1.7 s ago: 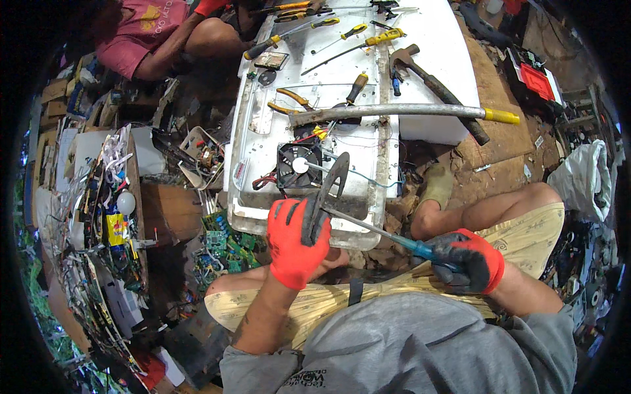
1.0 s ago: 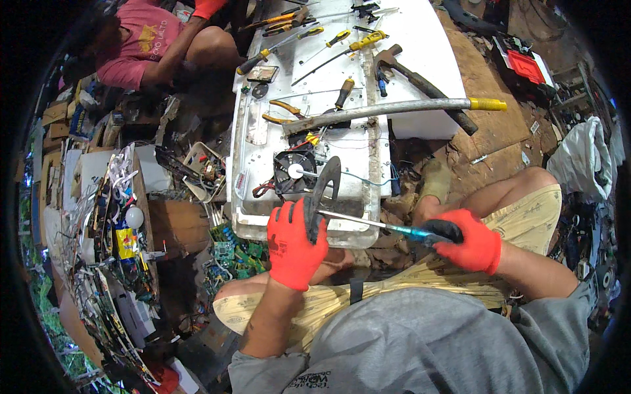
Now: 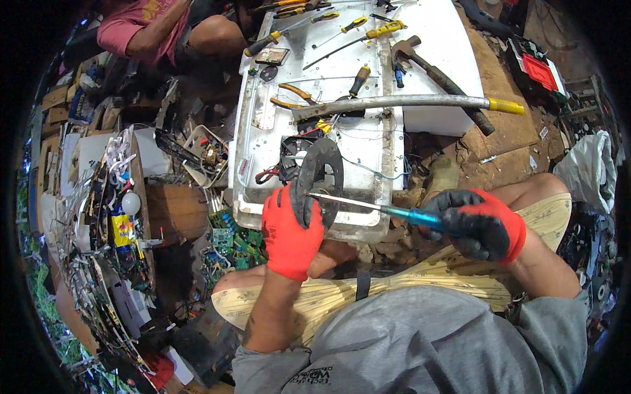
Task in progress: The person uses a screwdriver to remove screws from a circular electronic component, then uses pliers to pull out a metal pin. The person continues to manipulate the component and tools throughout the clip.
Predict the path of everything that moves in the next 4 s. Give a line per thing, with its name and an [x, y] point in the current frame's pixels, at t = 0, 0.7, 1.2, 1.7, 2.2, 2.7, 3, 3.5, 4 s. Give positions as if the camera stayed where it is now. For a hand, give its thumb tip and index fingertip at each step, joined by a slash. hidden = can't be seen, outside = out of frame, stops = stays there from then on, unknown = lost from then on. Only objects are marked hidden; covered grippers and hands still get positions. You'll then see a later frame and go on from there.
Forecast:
long teal-handled screwdriver: [392, 211] [400, 182] [400, 178] [371, 164] [383, 164] stops
left hand: [311, 205]/[291, 185] [321, 202]/[295, 186] [322, 196]/[297, 182] [306, 195]/[284, 182] [312, 198]/[288, 185] stops
right hand: [454, 212]/[437, 213] [486, 185]/[476, 168] [476, 189]/[465, 163] [446, 150]/[437, 125] [457, 156]/[448, 120] [463, 146]/[456, 124] [461, 145]/[451, 126] [469, 159]/[454, 138] [464, 155]/[448, 129]

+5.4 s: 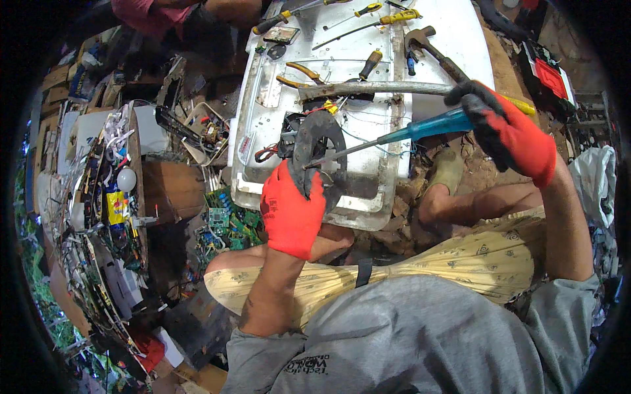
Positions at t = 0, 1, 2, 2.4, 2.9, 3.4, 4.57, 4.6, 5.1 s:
black ring-shaped plate: [319, 160] [322, 159] [326, 157] [323, 158] [342, 175] [331, 168] [321, 162] stops
long teal-handled screwdriver: [392, 138] [395, 130] [400, 127] [397, 130] [404, 139] [401, 136] [392, 142] stops
left hand: [317, 177]/[289, 163] [320, 177]/[292, 162] [323, 176]/[296, 159] [320, 179]/[297, 158] [310, 181]/[317, 168] [296, 172]/[306, 160] [286, 171]/[292, 159] [286, 172]/[291, 160] [289, 170]/[297, 160]
right hand: [478, 119]/[461, 91] [476, 120]/[460, 77] [485, 118]/[468, 76] [479, 134]/[471, 102] [480, 133]/[469, 94] [473, 129]/[457, 97] [469, 143]/[454, 118] [469, 142]/[455, 118] [477, 149]/[460, 106]

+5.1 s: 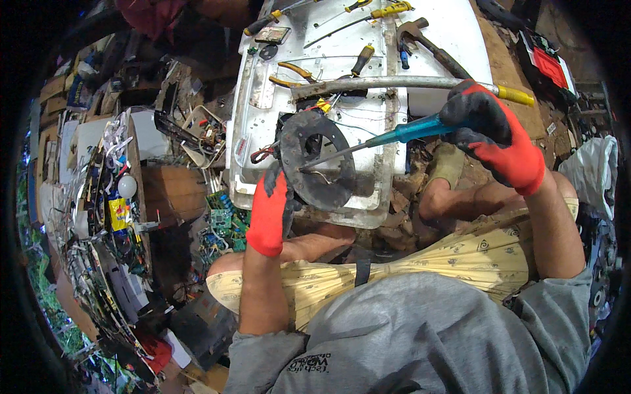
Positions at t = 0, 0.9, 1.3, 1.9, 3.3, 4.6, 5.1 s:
black ring-shaped plate: [317, 161] [321, 160] [317, 155] [318, 152] [318, 151] [307, 167] [305, 168]
long teal-handled screwdriver: [383, 139] [386, 131] [386, 133] [395, 124] [402, 126] [380, 136] [379, 142]
left hand: [281, 173]/[290, 163] [294, 185]/[292, 165] [289, 180]/[285, 159] [309, 174]/[288, 157] [314, 178]/[286, 153] [292, 171]/[276, 154] [291, 170]/[275, 152]
right hand: [468, 143]/[448, 100] [469, 122]/[452, 84] [461, 115]/[443, 105] [463, 95]/[451, 96] [471, 95]/[462, 100] [451, 126]/[438, 113] [454, 140]/[436, 121]

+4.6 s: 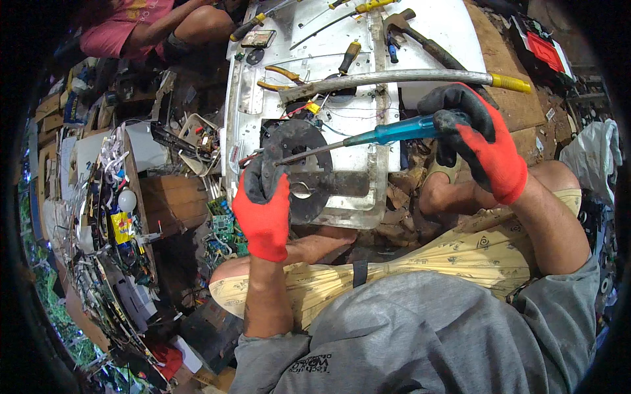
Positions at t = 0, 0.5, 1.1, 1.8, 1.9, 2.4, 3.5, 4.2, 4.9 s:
long teal-handled screwdriver: [367, 137] [366, 143] [375, 161] [380, 162] [378, 161] [373, 159] [357, 145] [358, 139] [358, 133]
right hand: [441, 122]/[428, 108] [445, 137]/[426, 117] [444, 168]/[419, 157] [447, 183]/[427, 148] [441, 169]/[427, 143] [447, 161]/[435, 135] [445, 137]/[422, 115] [444, 123]/[425, 106] [437, 121]/[413, 89]

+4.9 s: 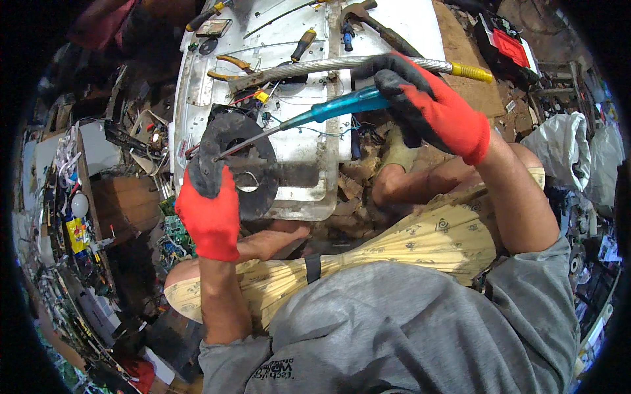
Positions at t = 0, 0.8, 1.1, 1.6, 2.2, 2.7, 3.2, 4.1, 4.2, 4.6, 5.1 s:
left hand: [224, 169]/[209, 157] [224, 166]/[209, 155] [224, 167]/[209, 155] [225, 168]/[210, 155] [224, 169]/[210, 158] [225, 168]/[210, 157] [207, 180]/[207, 159] [213, 164]/[217, 152] stops
right hand: [391, 103]/[366, 71] [389, 107]/[369, 80] [390, 93]/[370, 79] [398, 105]/[376, 87] [390, 104]/[370, 81] [390, 109]/[372, 78] [394, 86]/[373, 75] [396, 110]/[375, 84] [398, 111]/[378, 86] [404, 110]/[381, 87] [404, 95]/[380, 72]

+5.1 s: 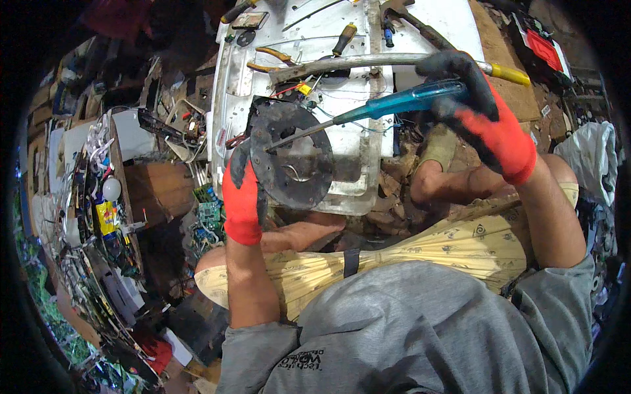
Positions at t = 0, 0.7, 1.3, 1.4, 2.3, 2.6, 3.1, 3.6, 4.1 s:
black ring-shaped plate: [292, 155] [290, 157] [294, 152] [291, 149] [294, 156] [296, 158] [296, 159] [296, 160] [302, 162]
long teal-handled screwdriver: [358, 113] [358, 112] [358, 106] [355, 107] [371, 107] [372, 105] [372, 111] [371, 117] [374, 113]
left hand: [252, 154]/[260, 145] [258, 170]/[258, 148] [260, 160]/[261, 144] [260, 157]/[260, 141] [265, 169]/[258, 149] [268, 172]/[260, 150] [265, 174]/[260, 152] stops
right hand: [451, 96]/[426, 71] [446, 102]/[424, 68] [435, 84]/[415, 73] [435, 87]/[415, 76] [459, 74]/[447, 82] [467, 78]/[439, 59] [463, 90]/[440, 54] [461, 94]/[444, 56] [470, 99]/[447, 52]

